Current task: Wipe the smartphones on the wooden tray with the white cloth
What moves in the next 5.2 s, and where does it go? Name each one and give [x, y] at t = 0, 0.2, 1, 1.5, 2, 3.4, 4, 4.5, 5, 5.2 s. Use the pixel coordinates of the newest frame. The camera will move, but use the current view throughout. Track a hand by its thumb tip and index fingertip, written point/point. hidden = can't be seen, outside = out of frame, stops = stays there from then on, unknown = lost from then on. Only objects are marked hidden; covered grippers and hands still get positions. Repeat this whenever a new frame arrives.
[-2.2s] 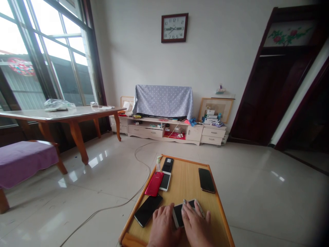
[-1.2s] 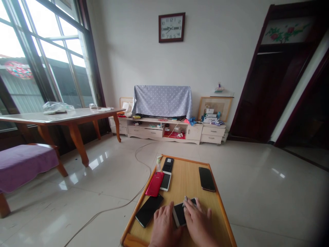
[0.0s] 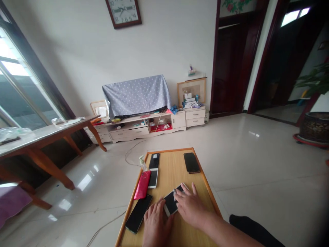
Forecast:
small white cloth: [176, 193] [172, 204] [185, 189] [186, 185] [183, 186] [187, 189] [188, 191] [190, 192] [187, 190] [179, 195]
left hand: [169, 216]/[165, 201] [169, 215]/[166, 200] [174, 211]/[170, 197] [173, 212]/[168, 197] [173, 212]/[168, 198] [171, 212]/[167, 198] stops
right hand: [178, 206]/[171, 198] [176, 216]/[169, 209] [185, 199]/[182, 193] [184, 197]/[182, 191] [181, 196]/[178, 190] [186, 196]/[183, 195] [187, 198]/[184, 197] [189, 197]/[186, 200] [187, 196]/[183, 197] [180, 205]/[176, 201]

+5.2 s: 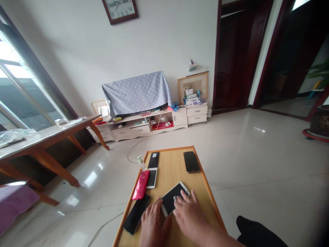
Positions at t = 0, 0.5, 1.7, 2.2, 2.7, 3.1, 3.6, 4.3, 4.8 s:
small white cloth: [175, 199] [178, 193] [163, 206] [161, 200] [162, 203] [174, 192] [180, 193] [161, 209] [158, 207]
right hand: [175, 210]/[172, 204] [177, 204]/[174, 198] [165, 215]/[160, 205] [164, 207]/[160, 199] [164, 211]/[159, 201] [174, 203]/[171, 195] [180, 204]/[177, 196] [164, 219]/[159, 211] [160, 214]/[153, 206]

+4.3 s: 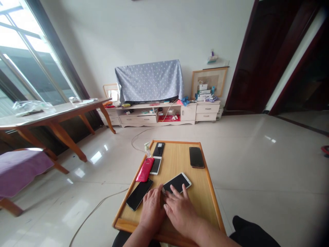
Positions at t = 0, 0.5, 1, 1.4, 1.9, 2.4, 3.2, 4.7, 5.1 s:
small white cloth: [165, 193] [162, 191] [163, 192] [164, 191] [184, 180] [187, 181] [192, 184] [191, 183] [194, 183]
left hand: [163, 203]/[163, 187] [163, 202]/[161, 186] [163, 202]/[162, 186] [163, 203]/[162, 186] [166, 203]/[163, 186] [170, 204]/[167, 190] [168, 202]/[169, 195] [167, 183]/[168, 188] [166, 186]/[168, 189]
right hand: [167, 202]/[162, 195] [163, 197]/[157, 189] [165, 197]/[160, 190] [166, 198]/[162, 190] [183, 189]/[181, 181] [191, 187]/[186, 184] [192, 178]/[190, 180] [191, 179]/[191, 180] [192, 177]/[192, 177]

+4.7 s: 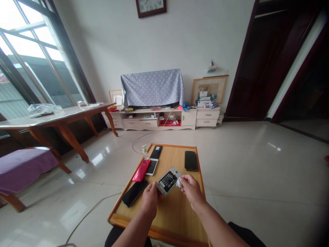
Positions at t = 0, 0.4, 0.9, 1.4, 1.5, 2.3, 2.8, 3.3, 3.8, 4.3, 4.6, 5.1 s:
white smartphone: [168, 181] [169, 183] [168, 183] [166, 186] [167, 187] [164, 187] [167, 188] stops
small white cloth: [179, 182] [183, 182] [181, 183] [179, 179] [179, 177] [165, 188] [161, 189] [177, 175] [171, 181] [166, 185] [169, 182] [178, 173]
left hand: [158, 181]/[159, 186] [157, 183]/[159, 187] [160, 186]/[160, 188] [161, 192]/[160, 193] [161, 194]/[161, 194] [162, 196]/[161, 193] [161, 198]/[161, 192] [161, 196]/[161, 196] [161, 197]/[162, 196] [162, 197]/[162, 196] [162, 196]/[162, 196] [162, 194]/[161, 196]
right hand: [180, 178]/[181, 180] [181, 177]/[181, 177] [179, 179]/[179, 180] [181, 174]/[180, 174] [180, 172]/[180, 173] [168, 182]/[165, 183] [163, 189]/[159, 187] [178, 174]/[176, 175] [172, 180]/[170, 181] [169, 183]/[166, 184] [172, 180]/[169, 182] [180, 169]/[179, 172]

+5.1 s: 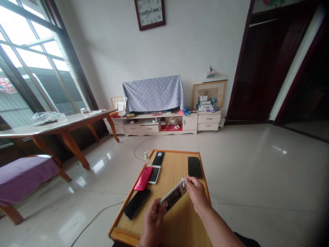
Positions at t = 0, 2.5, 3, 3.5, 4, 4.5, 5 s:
white smartphone: [173, 197] hidden hidden [179, 194] [181, 194] [173, 196] [177, 197]
small white cloth: [184, 182] [195, 177] [186, 184] [198, 177] [190, 183] [192, 181] [180, 200]
right hand: [185, 178]/[184, 180] [195, 182]/[192, 179] [187, 189]/[184, 186] [203, 175]/[198, 175] [191, 183]/[187, 182] [193, 181]/[191, 180] [181, 201]/[178, 199]

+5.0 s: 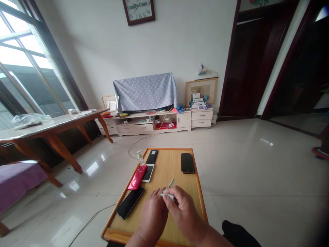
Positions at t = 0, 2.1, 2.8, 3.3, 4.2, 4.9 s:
small white cloth: [167, 196] [174, 184] [176, 181] [173, 182] [174, 182] [178, 197]
left hand: [167, 197]/[166, 196] [169, 199]/[171, 202] [169, 197]/[170, 202] [169, 197]/[170, 202] [167, 195]/[170, 191] [166, 197]/[172, 187]
right hand: [168, 196]/[166, 194] [174, 185]/[171, 184] [177, 179]/[176, 174] [173, 184]/[172, 185] [175, 180]/[173, 183] [179, 181]/[175, 194]

